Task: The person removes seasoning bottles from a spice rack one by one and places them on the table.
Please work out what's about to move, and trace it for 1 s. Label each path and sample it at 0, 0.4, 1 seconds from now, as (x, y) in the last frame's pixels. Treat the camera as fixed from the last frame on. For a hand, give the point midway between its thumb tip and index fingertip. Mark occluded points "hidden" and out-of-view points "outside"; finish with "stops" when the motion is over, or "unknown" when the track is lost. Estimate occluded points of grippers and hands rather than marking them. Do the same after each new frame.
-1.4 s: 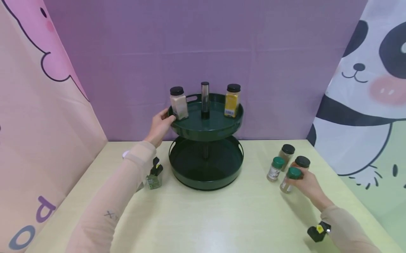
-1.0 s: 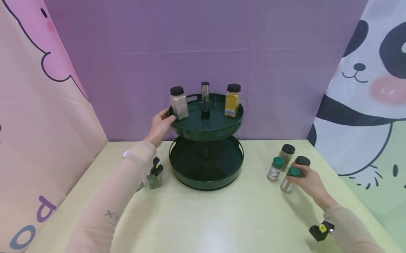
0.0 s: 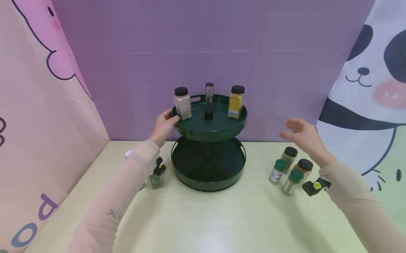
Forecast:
right hand: (283, 125) (265, 109) (249, 100)

